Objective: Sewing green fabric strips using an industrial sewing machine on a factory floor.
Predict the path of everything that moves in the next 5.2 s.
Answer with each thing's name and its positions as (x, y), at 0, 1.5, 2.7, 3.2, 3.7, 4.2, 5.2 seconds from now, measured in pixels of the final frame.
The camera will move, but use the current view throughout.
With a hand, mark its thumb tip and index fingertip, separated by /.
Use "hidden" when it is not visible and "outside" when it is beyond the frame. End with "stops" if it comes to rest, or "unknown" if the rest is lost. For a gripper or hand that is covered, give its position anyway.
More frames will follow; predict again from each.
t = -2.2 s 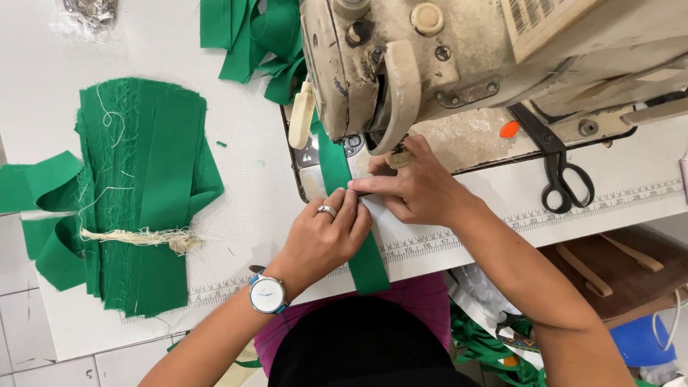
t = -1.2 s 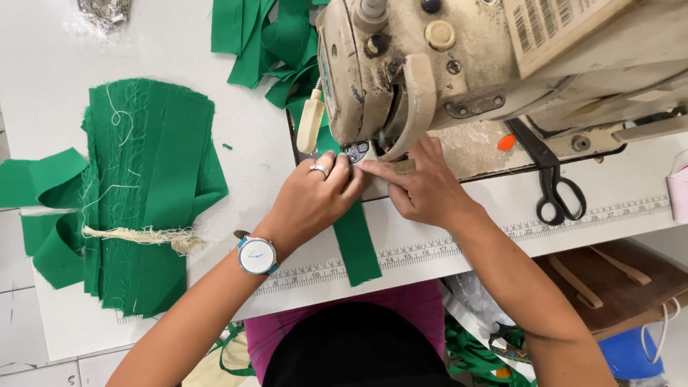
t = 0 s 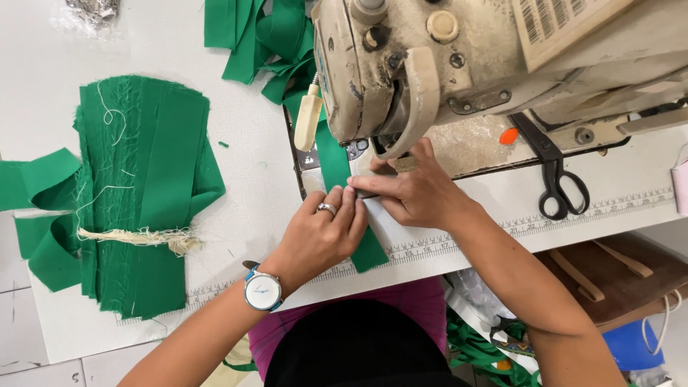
green fabric strip: (335, 170) (328, 150) (323, 140) (324, 126) (293, 92) (293, 92) hidden
green fabric strip: (169, 188) (169, 188) (169, 188) (169, 188) (169, 188) (166, 156) (359, 262)
left hand: (356, 211)/(364, 201) (355, 210)/(362, 201) (341, 210)/(351, 181) (335, 189)/(344, 156) (271, 132)/(273, 128) (164, 136)/(157, 132) (336, 233)/(341, 224)
right hand: (380, 188)/(349, 183) (383, 188)/(351, 181) (386, 186)/(351, 179) (387, 181)/(353, 168) (386, 177)/(357, 163) (391, 176)/(368, 165) (557, 194)/(574, 183)

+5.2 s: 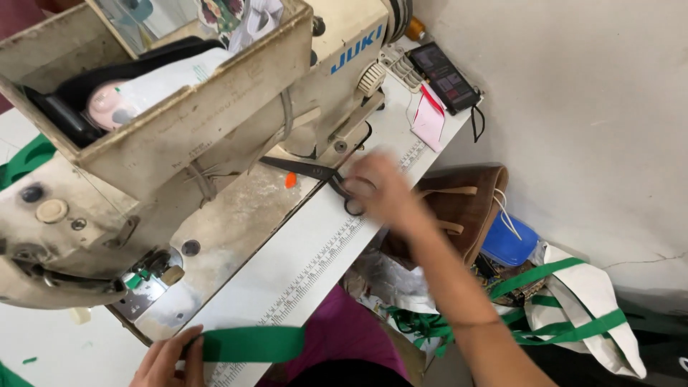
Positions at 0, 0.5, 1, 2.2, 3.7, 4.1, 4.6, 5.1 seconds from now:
green fabric strip: (245, 344) hidden hidden (211, 330) (213, 338) (203, 329) (197, 329) (196, 327)
right hand: (348, 187)/(352, 174) (461, 69)/(441, 48) (479, 43)/(478, 7) (231, 324)/(211, 313) (210, 332)/(195, 320) (181, 273)/(177, 275) (173, 268)/(174, 272) (168, 261)/(176, 267)

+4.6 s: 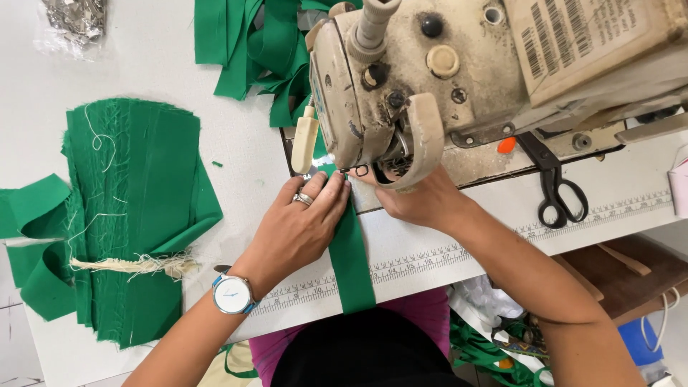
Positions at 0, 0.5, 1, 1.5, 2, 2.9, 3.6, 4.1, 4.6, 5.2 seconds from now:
green fabric strip: (348, 239) (350, 239) (347, 241) (351, 239) (339, 217) (346, 223) (334, 190) (334, 186) (327, 163) (329, 164)
left hand: (331, 215)/(349, 187) (330, 207)/(348, 175) (329, 205)/(344, 174) (353, 210)/(363, 197) (356, 247)/(363, 233) (357, 202)/(357, 194) (354, 215)/(359, 204) (357, 229)/(362, 219) (355, 193)/(356, 187) (351, 205)/(359, 196)
right hand: (372, 176)/(366, 178) (375, 167)/(377, 177) (383, 172)/(378, 180) (392, 168)/(405, 190) (382, 199)/(349, 201) (387, 188)/(349, 187) (387, 187)/(348, 183) (381, 193)/(349, 192) (385, 180)/(343, 170) (387, 185)/(350, 178)

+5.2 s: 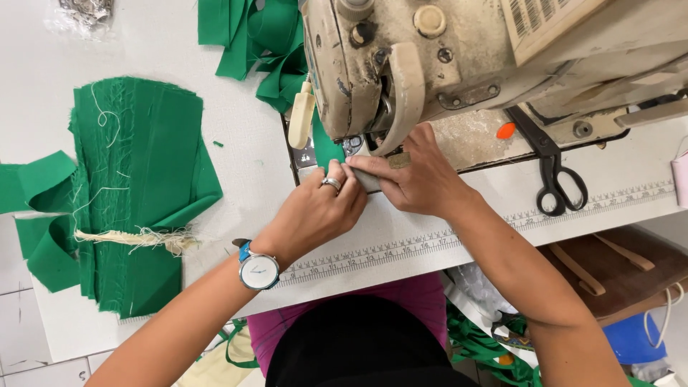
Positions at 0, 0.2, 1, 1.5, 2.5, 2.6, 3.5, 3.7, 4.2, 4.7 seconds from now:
green fabric strip: (326, 143) (325, 143) (318, 135) (316, 117) (274, 96) (274, 96) hidden hidden hidden hidden
green fabric strip: (167, 181) (167, 181) (167, 181) (167, 181) (164, 149) (191, 187) (362, 224) (360, 225) (362, 228) (351, 243)
left hand: (349, 187)/(356, 179) (349, 197)/(357, 187) (340, 206)/(350, 178) (329, 184)/(344, 147) (144, 151)/(140, 149) (195, 188)/(155, 162) (322, 208)/(332, 198) (324, 201)/(329, 204) (325, 212)/(331, 208) (340, 210)/(341, 192)
right hand: (384, 169)/(348, 161) (382, 173)/(344, 167) (378, 168)/(339, 163) (389, 168)/(347, 161) (375, 179)/(356, 174) (355, 205)/(339, 192) (382, 216)/(374, 207) (381, 215)/(375, 208) (382, 223)/(368, 221) (356, 264)/(359, 244)

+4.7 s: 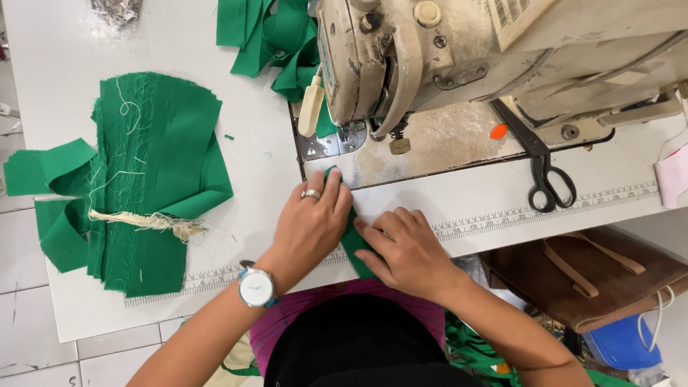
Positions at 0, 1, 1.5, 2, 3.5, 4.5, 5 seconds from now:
green fabric strip: (353, 234) (349, 214) (349, 211) (348, 207) (357, 204) (345, 190) (350, 204)
left hand: (343, 202)/(344, 185) (340, 178)/(349, 160) (336, 176)/(350, 157) (336, 167)/(346, 151) (352, 186)/(360, 173) (364, 238)/(377, 226) (372, 279)/(378, 267)
right hand: (357, 252)/(360, 234) (355, 224)/(353, 197) (356, 222)/(353, 193) (354, 215)/(354, 187) (377, 196)/(365, 180) (384, 209)/(377, 183) (391, 245)/(377, 232)

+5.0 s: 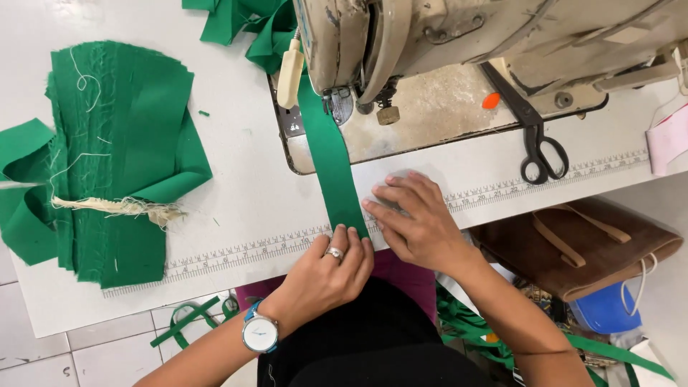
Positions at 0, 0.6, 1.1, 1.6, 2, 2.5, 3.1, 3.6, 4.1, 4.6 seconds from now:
green fabric strip: (335, 177) (334, 173) (333, 163) (337, 175) (330, 162) (317, 114) (317, 103) (320, 109) (317, 108) (318, 101)
left hand: (360, 253)/(366, 241) (364, 261)/(364, 259) (348, 184)/(357, 176) (340, 165)/(347, 155) (333, 165)/(344, 152) (333, 155)/(341, 144) (316, 130)/(326, 127) (332, 157)/(322, 149) (331, 157)/(333, 139) (328, 141)/(331, 134)
right hand: (380, 218)/(364, 205) (367, 234)/(358, 226) (359, 241)/(354, 235) (359, 245)/(352, 237) (353, 230)/(346, 225) (346, 200)/(345, 196) (340, 158)/(338, 158) (346, 154)/(339, 157) (348, 169)/(339, 166) (353, 165)/(339, 148)

